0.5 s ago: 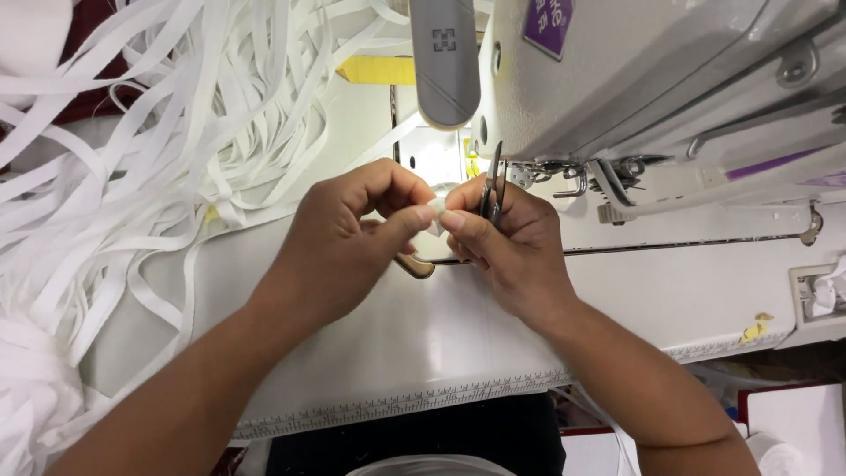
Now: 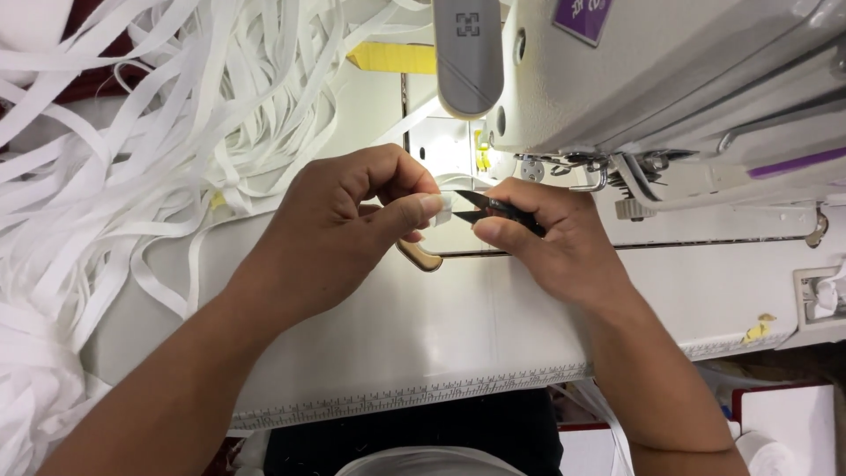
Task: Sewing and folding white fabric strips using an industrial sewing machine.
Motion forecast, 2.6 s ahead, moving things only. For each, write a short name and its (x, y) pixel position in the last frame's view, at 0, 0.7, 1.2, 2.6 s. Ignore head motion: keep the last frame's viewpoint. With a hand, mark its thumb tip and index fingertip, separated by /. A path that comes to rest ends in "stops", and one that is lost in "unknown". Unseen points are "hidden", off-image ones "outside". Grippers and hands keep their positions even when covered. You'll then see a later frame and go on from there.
black thread snips: (500, 210) (490, 198) (484, 197) (499, 195)
right hand: (482, 223)/(484, 226) (485, 208)/(488, 230) (450, 224)/(453, 228) (453, 214)/(454, 227)

